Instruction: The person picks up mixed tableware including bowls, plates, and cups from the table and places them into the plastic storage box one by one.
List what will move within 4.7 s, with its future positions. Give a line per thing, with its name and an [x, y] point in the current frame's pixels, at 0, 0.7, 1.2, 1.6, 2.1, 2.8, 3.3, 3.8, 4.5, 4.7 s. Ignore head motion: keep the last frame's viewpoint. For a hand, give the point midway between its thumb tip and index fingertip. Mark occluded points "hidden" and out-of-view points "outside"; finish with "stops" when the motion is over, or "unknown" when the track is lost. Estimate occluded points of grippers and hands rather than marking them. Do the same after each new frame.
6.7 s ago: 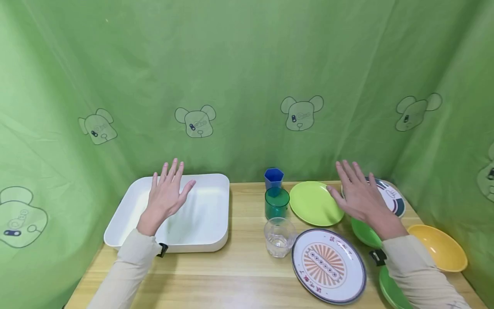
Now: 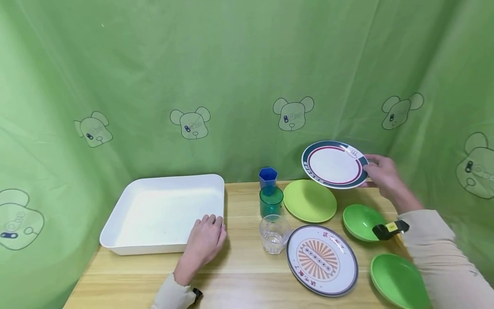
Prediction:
white plate with teal rim and red ring: [335, 164] [326, 162] [319, 165] [312, 166] [303, 166] [289, 169] [278, 170] [269, 173] [257, 176] [256, 178]
right hand: [374, 163] [365, 161] [357, 161] [350, 161] [341, 159] [328, 161] [317, 163] [308, 165] [297, 170] [296, 172]

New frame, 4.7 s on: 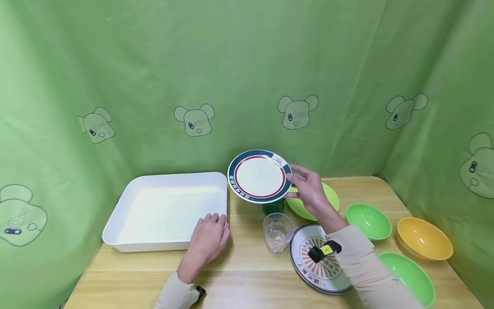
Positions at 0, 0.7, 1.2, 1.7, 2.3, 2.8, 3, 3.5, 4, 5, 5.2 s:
white plate with teal rim and red ring: [259, 176] [256, 179] [254, 180] [253, 182] [253, 183] [248, 184] [244, 183] [235, 185] [226, 183] [206, 184] [201, 187]
left hand: [239, 222] [235, 201] [236, 179] [238, 181] [239, 182] [234, 182] [231, 183] [222, 185] [215, 186] [194, 189] [190, 192]
right hand: [300, 170] [297, 173] [295, 174] [294, 175] [294, 176] [289, 178] [290, 180] [297, 187] [308, 192] [326, 212] [329, 216]

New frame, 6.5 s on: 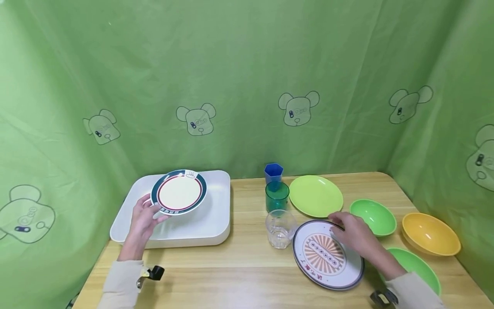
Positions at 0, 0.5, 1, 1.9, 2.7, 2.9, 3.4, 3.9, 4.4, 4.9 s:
white plate with teal rim and red ring: [178, 192] [173, 196] [168, 198] [165, 203] [164, 206] stops
white plate with orange sunburst pattern: [328, 254] [328, 254] [328, 254] [328, 254] [328, 254] [328, 254] [327, 253] [330, 250] [333, 247] [338, 243]
left hand: [170, 200] [164, 204] [161, 207] [156, 210] [159, 213] [158, 214] [153, 209] [153, 205] [157, 200] [166, 197]
right hand: [341, 222] [341, 222] [344, 223] [349, 227] [349, 226] [350, 225] [354, 225] [355, 221] [358, 218] [363, 214]

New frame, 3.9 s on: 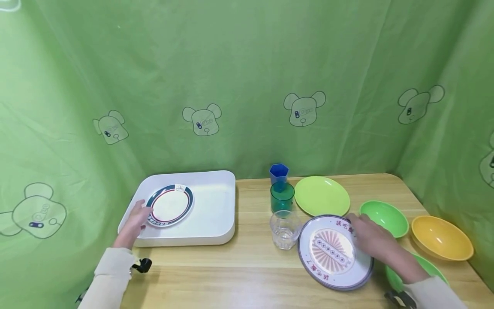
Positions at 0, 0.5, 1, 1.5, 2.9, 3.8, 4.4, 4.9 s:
white plate with orange sunburst pattern: [336, 252] [339, 249] [343, 245] [347, 240] [352, 206] [341, 188] [330, 183] [322, 177]
left hand: [160, 204] [163, 199] [172, 196] [179, 196] [198, 198] [204, 194] [212, 190] [219, 188]
right hand: [362, 223] [365, 220] [369, 216] [374, 211] [394, 190] [385, 182] [375, 179] [367, 175]

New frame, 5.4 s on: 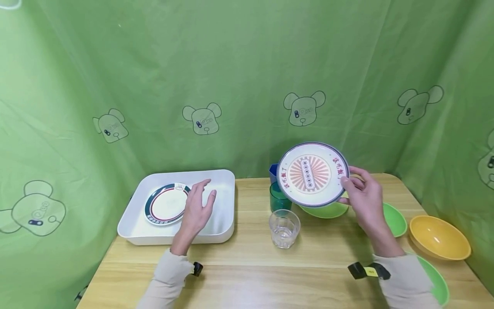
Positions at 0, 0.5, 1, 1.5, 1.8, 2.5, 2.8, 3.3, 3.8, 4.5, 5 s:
white plate with orange sunburst pattern: [313, 174] [304, 174] [297, 170] [287, 168] [283, 168] [272, 173] [268, 173] [262, 178] [258, 180] [257, 182] [253, 182]
left hand: [225, 185] [235, 182] [237, 178] [237, 176] [236, 176] [239, 176] [238, 177] [242, 178] [243, 181] [242, 183] [239, 183]
right hand: [355, 173] [347, 172] [337, 171] [327, 170] [323, 170] [311, 173] [308, 174] [302, 178] [298, 180] stops

